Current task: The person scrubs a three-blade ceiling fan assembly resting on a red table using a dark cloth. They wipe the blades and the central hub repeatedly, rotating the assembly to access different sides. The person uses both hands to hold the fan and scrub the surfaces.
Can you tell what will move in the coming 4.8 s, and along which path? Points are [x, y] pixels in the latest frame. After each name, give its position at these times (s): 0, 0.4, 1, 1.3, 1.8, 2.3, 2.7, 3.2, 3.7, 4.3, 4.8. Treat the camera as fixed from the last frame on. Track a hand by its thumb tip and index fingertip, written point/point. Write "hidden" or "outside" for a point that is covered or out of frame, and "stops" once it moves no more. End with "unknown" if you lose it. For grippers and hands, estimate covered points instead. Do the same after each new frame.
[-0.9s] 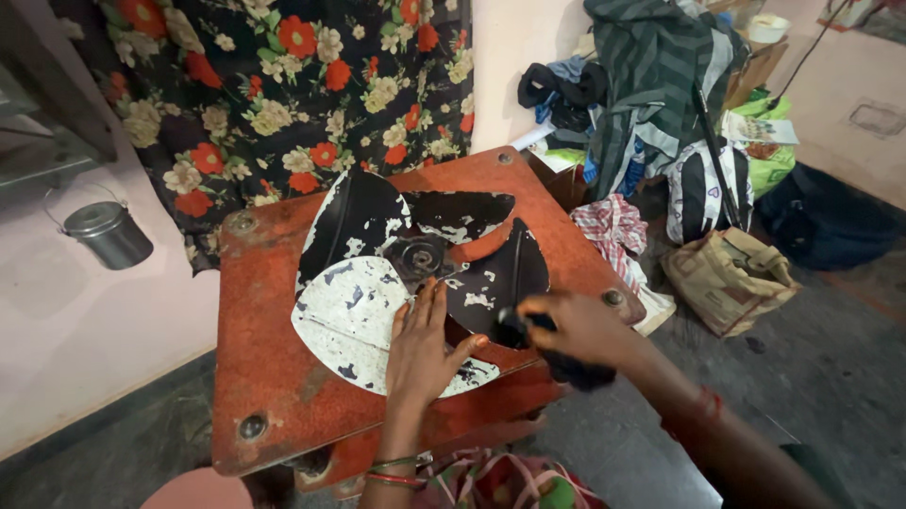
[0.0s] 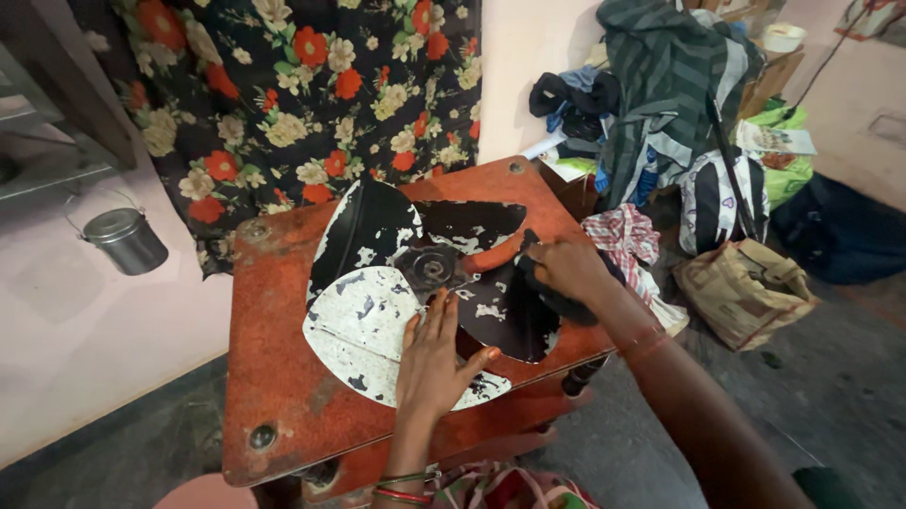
dark cloth: [559, 290] [557, 294] [568, 375] [563, 306] [561, 317] [570, 363] [552, 280] [531, 307] [533, 358] [504, 318] [540, 284]
left hand: [496, 349]/[447, 292] [497, 349]/[447, 292] [493, 350]/[446, 293] [492, 351]/[443, 292] [493, 349]/[443, 291] [492, 351]/[442, 292] [494, 351]/[443, 292] [494, 351]/[439, 292] [490, 356]/[422, 286] [496, 357]/[431, 291] [497, 352]/[441, 294]
right hand: [539, 269]/[533, 256] [540, 277]/[537, 265] [534, 347]/[534, 331] [529, 284]/[532, 275] [527, 301]/[534, 294] [536, 340]/[524, 318] [530, 256]/[526, 246] [502, 291]/[495, 273] [494, 346]/[483, 326] [478, 293]/[473, 278] [513, 241]/[527, 247]

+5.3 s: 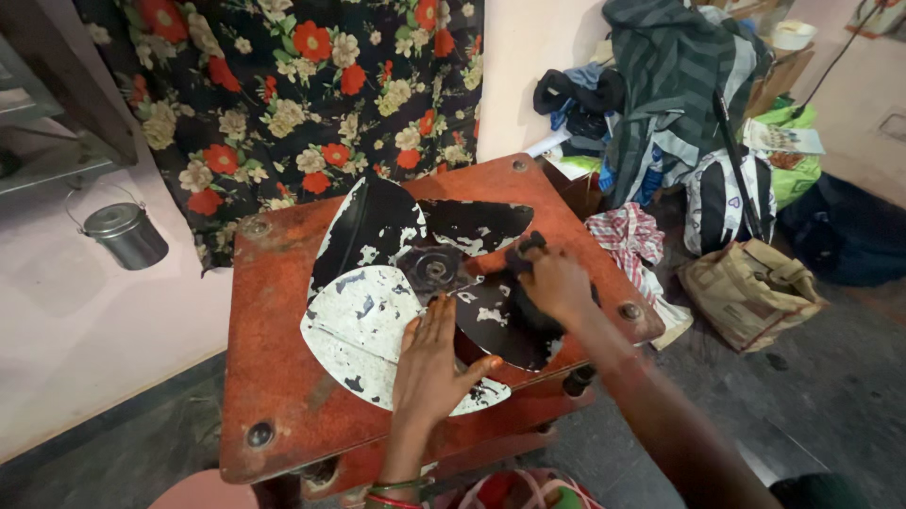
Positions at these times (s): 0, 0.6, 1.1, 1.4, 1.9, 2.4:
dark cloth: [535, 294] [494, 322] [552, 279] [501, 325] [504, 334] [521, 333]
right hand: [523, 276]/[528, 259] [477, 323]/[492, 302] [540, 254]/[530, 243] [490, 341]/[490, 309] [475, 306]/[476, 293] [499, 322]/[498, 304]

